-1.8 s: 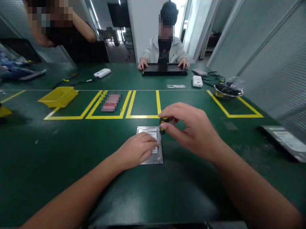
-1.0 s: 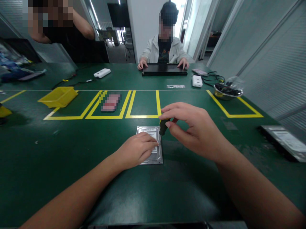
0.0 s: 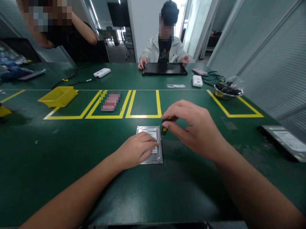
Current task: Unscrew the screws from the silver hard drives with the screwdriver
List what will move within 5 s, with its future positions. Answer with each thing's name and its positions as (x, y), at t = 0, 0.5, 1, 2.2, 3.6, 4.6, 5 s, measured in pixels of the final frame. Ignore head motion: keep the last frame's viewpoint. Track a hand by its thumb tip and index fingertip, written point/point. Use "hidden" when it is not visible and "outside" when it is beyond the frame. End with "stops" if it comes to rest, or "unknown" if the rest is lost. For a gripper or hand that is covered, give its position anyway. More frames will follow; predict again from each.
right hand: (168, 123)/(162, 122) (165, 123)/(160, 119) (170, 124)/(159, 121) (169, 122)/(159, 116) (173, 122)/(160, 120) (174, 125)/(163, 124) (174, 126)/(158, 120)

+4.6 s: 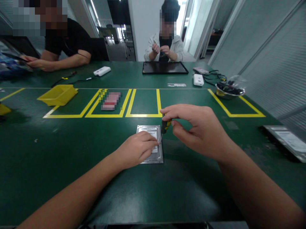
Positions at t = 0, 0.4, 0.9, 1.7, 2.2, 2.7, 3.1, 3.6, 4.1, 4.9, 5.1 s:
right hand: (176, 124)/(164, 123) (176, 125)/(159, 119) (171, 122)/(162, 117) (164, 123)/(175, 121) (172, 122)/(163, 122) (177, 124)/(165, 126) (176, 125)/(166, 126) (176, 124)/(161, 122) (172, 123)/(163, 118) (166, 123)/(166, 117) (170, 120)/(165, 115)

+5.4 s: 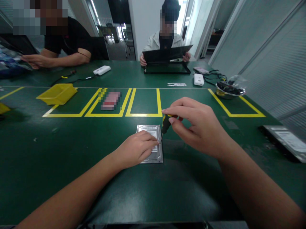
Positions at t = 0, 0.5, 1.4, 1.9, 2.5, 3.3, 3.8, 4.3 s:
right hand: (173, 119)/(163, 116) (178, 121)/(163, 121) (178, 123)/(165, 122) (171, 123)/(166, 120) (178, 124)/(163, 123) (177, 123)/(163, 123) (173, 124)/(164, 126) (173, 124)/(164, 125)

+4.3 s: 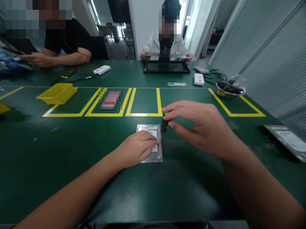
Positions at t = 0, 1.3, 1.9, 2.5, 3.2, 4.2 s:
right hand: (174, 124)/(165, 124) (166, 127)/(168, 120) (174, 121)/(164, 119) (179, 122)/(166, 122) (175, 122)/(162, 118) (164, 120)/(172, 116)

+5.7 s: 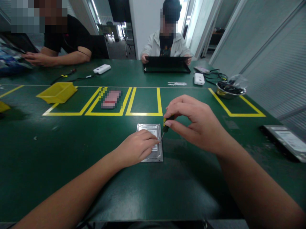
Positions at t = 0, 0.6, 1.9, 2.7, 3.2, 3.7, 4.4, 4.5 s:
right hand: (172, 122)/(166, 121) (179, 121)/(162, 120) (162, 123)/(170, 118) (157, 119)/(172, 121) (161, 122)/(160, 116) (164, 123)/(164, 116) (169, 121)/(164, 116) (167, 122)/(164, 116)

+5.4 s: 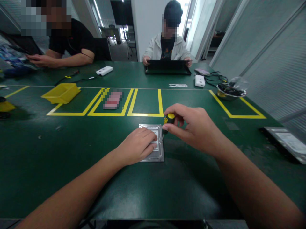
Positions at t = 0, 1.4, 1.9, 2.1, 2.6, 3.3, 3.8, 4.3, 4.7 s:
black and yellow screwdriver: (166, 127) (168, 126) (176, 121) (179, 114) (177, 118) (179, 125) (182, 129) stops
left hand: (157, 144)/(156, 142) (156, 144)/(156, 143) (140, 123)/(141, 125) (135, 118)/(136, 122) (133, 117)/(133, 121) (134, 119)/(134, 123) (134, 118)/(134, 122) (136, 121)/(136, 120) (129, 117)/(127, 110)
right hand: (166, 127)/(166, 118) (161, 125)/(170, 120) (167, 119)/(179, 118) (173, 116)/(179, 110) (172, 122)/(173, 117) (174, 129)/(176, 124) (149, 146)/(152, 140) (146, 157)/(151, 151) (147, 159)/(151, 152)

